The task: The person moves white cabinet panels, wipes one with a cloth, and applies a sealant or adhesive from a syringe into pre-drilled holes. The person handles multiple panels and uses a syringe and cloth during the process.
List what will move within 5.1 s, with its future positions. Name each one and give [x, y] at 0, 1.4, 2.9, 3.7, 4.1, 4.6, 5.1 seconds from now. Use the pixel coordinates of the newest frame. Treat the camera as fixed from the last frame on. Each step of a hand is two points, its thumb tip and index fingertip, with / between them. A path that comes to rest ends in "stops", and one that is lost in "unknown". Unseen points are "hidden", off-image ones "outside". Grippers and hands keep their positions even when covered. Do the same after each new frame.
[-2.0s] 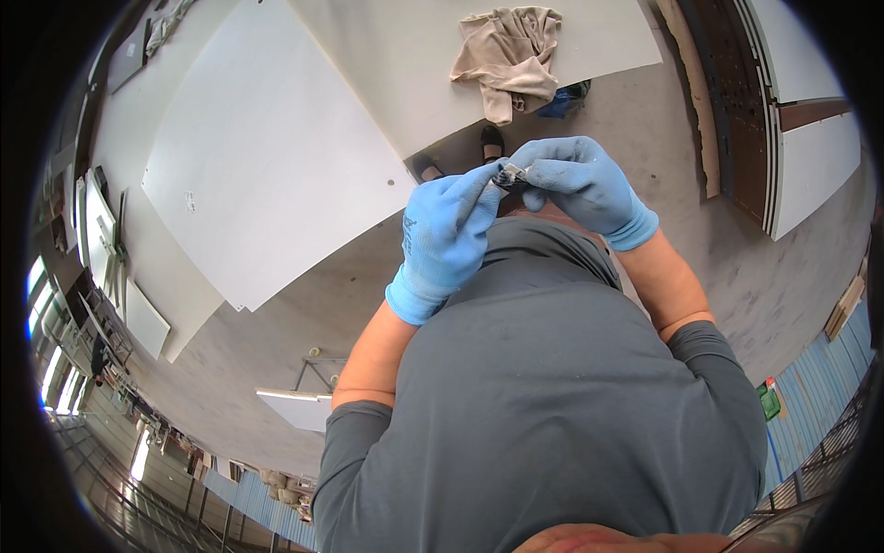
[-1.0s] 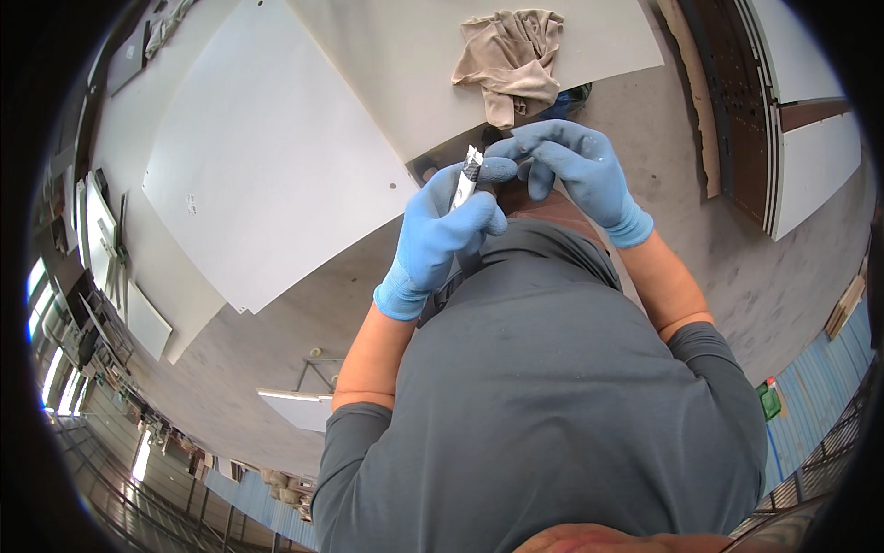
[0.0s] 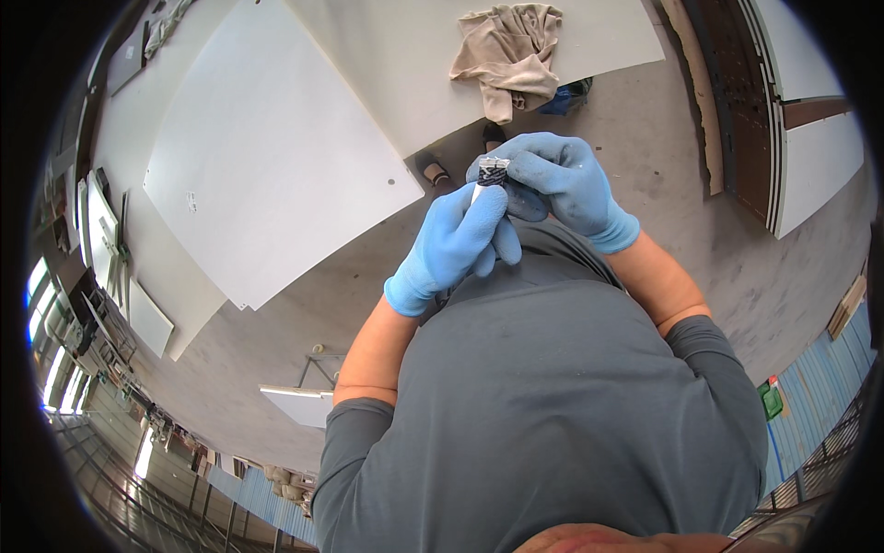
small white sealant tube with dark end: [485, 185] [489, 181] [525, 191] [543, 193] [549, 195] [547, 191] [539, 189]
left hand: [500, 188]/[520, 215] [494, 171]/[493, 180] [533, 196]/[530, 215] [549, 201]/[547, 218] [555, 208]/[552, 213] [555, 205]/[551, 216] [538, 189]/[542, 198]
right hand: [510, 158]/[488, 167] [516, 173]/[492, 166] [543, 191]/[526, 190] [554, 186]/[545, 192] [557, 193]/[549, 198] [556, 182]/[552, 189] [574, 157]/[564, 163]

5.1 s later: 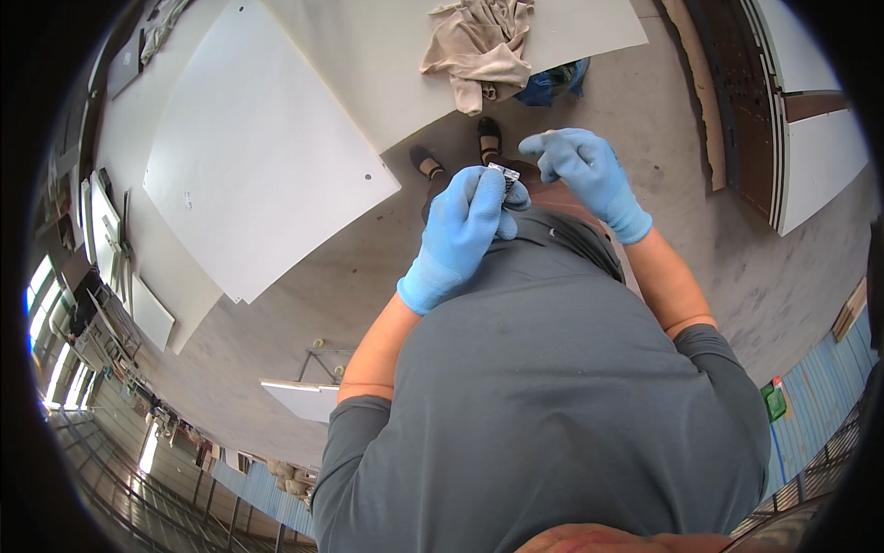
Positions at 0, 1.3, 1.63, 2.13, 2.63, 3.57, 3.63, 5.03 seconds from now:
small white sealant tube with dark end: [501, 178] [408, 186] [385, 185] [356, 214] [373, 189] [394, 187] [394, 183] [418, 167]
beige cloth: [479, 48] [712, 36] [347, 12] outside outside [548, 50] outside outside
left hand: [497, 178]/[507, 188] [396, 168]/[418, 170] [369, 169]/[392, 169] [336, 193]/[362, 190] [354, 168]/[378, 168] [363, 159]/[397, 153] [360, 157]/[397, 148] [398, 208]/[413, 219]
right hand: [542, 145]/[534, 151] [674, 25]/[675, 14] [388, 39]/[355, 20] outside outside [592, 41]/[554, 26] outside [395, 167]/[405, 179]

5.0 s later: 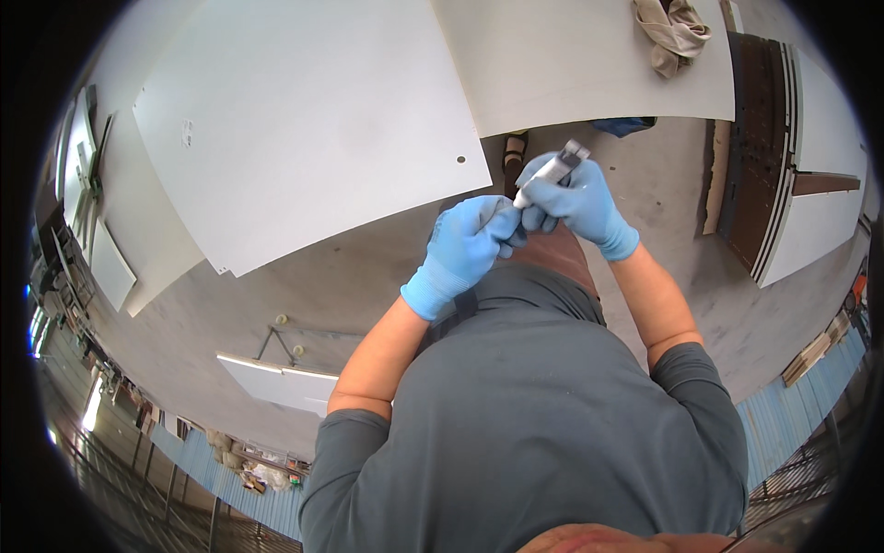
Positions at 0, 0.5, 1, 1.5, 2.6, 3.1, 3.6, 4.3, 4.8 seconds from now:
small white sealant tube with dark end: [550, 173] [518, 116] stops
left hand: [510, 211]/[518, 225] [384, 85]/[396, 84] [400, 80]/[404, 83] stops
right hand: [532, 165]/[531, 181] [500, 119]/[496, 117] [497, 127]/[492, 127] [496, 127]/[489, 127] stops

